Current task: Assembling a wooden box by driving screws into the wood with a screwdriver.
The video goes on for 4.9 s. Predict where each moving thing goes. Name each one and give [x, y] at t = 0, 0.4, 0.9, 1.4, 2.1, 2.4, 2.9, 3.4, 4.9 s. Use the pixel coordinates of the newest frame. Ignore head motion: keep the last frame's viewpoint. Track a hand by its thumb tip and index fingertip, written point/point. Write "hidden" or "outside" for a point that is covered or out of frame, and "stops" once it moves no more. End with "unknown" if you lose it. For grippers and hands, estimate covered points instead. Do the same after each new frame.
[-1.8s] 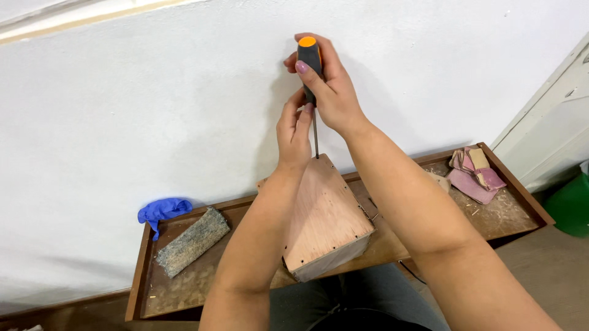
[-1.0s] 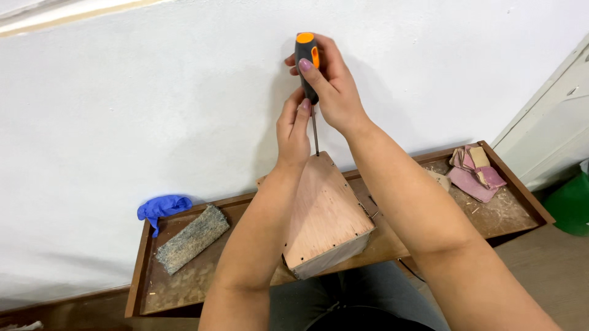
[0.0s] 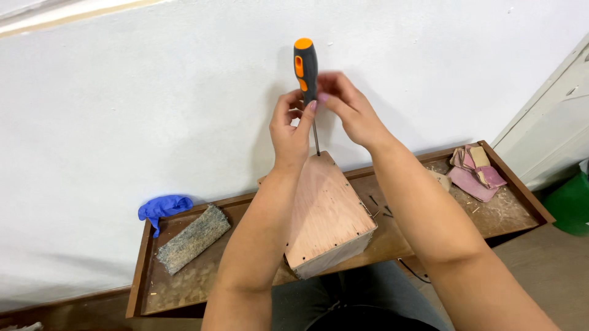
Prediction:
grey and orange screwdriver: [309, 92] [305, 93] [277, 95] [300, 97] [400, 123] [385, 124] [380, 125] [361, 122] [355, 122]
left hand: [314, 102]/[308, 92] [314, 101]/[301, 89] [289, 100]/[274, 86] [306, 103]/[295, 87] [379, 153]/[377, 129] [331, 196]/[328, 181] [328, 193]/[325, 183] [367, 95]/[373, 62] [371, 84]/[348, 71]
right hand: [317, 96]/[311, 79] [316, 156]/[321, 150] [319, 156]/[318, 154] [379, 183]/[379, 180] [390, 125]/[396, 114] [377, 122]/[388, 120] [370, 125]/[388, 122] [349, 128]/[361, 129] [330, 122]/[349, 114]

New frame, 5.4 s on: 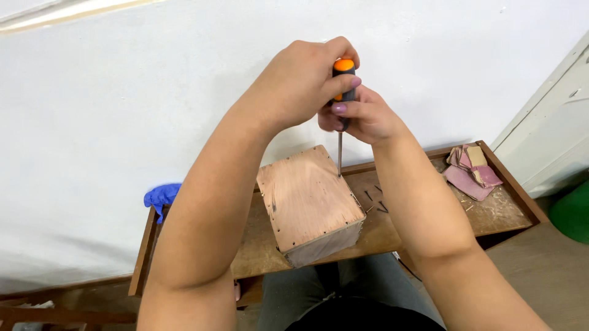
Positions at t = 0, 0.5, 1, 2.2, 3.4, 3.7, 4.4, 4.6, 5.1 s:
left hand: [347, 76]/[349, 72] [368, 71]/[350, 58] [369, 58]/[335, 73] [373, 8]/[351, 65] [360, 79]/[334, 76] [355, 66]/[321, 76] [351, 66]/[317, 72] [373, 70]/[334, 81] [353, 76]/[330, 77]
right hand: [331, 109]/[331, 105] [340, 103]/[347, 97] [319, 110]/[336, 92] [321, 121]/[327, 111] [343, 120]/[340, 119] [328, 111]/[321, 104] [318, 109]/[320, 96] [328, 105]/[349, 65] [343, 95]/[336, 77]

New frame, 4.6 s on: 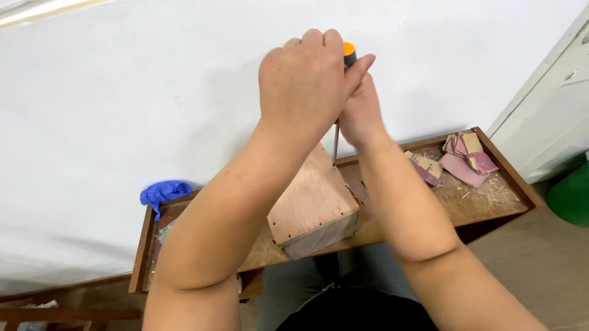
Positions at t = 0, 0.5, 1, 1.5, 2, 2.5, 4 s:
grey and orange screwdriver: [341, 101] [336, 96] [329, 100] [326, 93] [329, 93] [321, 93] [314, 86]
small dark screw: [334, 165] [334, 165] [334, 165] [334, 165] [334, 165] [334, 165] [368, 186]
left hand: [362, 55]/[321, 68] [340, 63]/[316, 64] [362, 59]/[318, 60] [349, 57]/[330, 27] [333, 60]/[339, 12] [348, 73]/[326, 24] [325, 72]/[314, 38]
right hand: [317, 94]/[338, 51] [331, 83]/[324, 64] [324, 94]/[328, 75] [324, 92]/[326, 76] [341, 81]/[322, 78] [327, 93]/[332, 89] [372, 197]/[372, 190]

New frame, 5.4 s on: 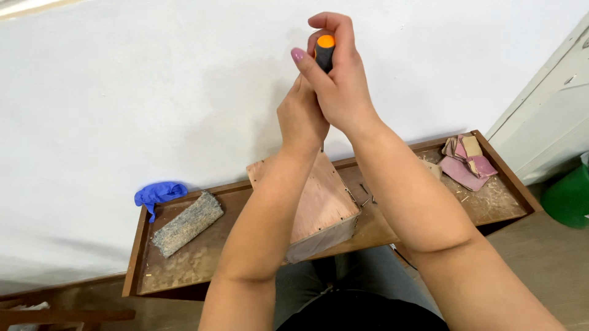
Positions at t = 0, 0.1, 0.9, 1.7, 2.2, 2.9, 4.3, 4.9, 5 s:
grey and orange screwdriver: [324, 90] [323, 90] [318, 84] [321, 85] [319, 84] [315, 84] [341, 112] [348, 126] [352, 131]
small dark screw: [322, 153] [322, 153] [322, 153] [322, 153] [322, 153] [322, 153] [375, 190] hidden hidden
left hand: [329, 89]/[323, 71] [330, 97]/[324, 83] [332, 90]/[320, 85] [332, 90]/[323, 82] [328, 91]/[323, 74] [324, 91]/[326, 81] [348, 121]/[349, 110] [362, 138]/[351, 126] [369, 143]/[351, 131]
right hand: [302, 52]/[316, 24] [302, 41]/[316, 35] [313, 44]/[315, 27] [316, 53]/[322, 20] [314, 54]/[325, 30] [319, 62]/[329, 30] [378, 195]/[379, 191] [373, 182]/[373, 172] [370, 162]/[371, 155]

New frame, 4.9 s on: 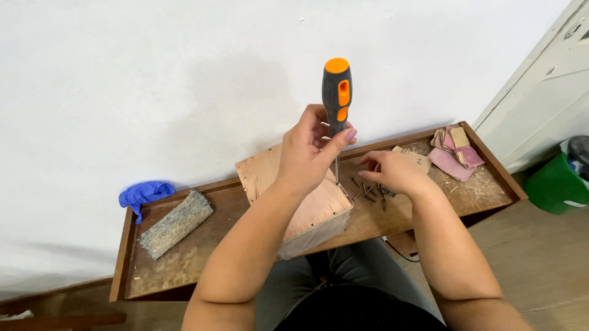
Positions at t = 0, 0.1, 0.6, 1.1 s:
grey and orange screwdriver: [337, 120] [341, 124] [344, 138] [341, 125]
left hand: [351, 132]/[340, 119] [358, 137]/[340, 125] [355, 151]/[350, 128] [355, 134]/[361, 121]
right hand: [362, 175]/[363, 166] [359, 156]/[360, 149] [323, 85]/[352, 58] [359, 51]/[333, 67]

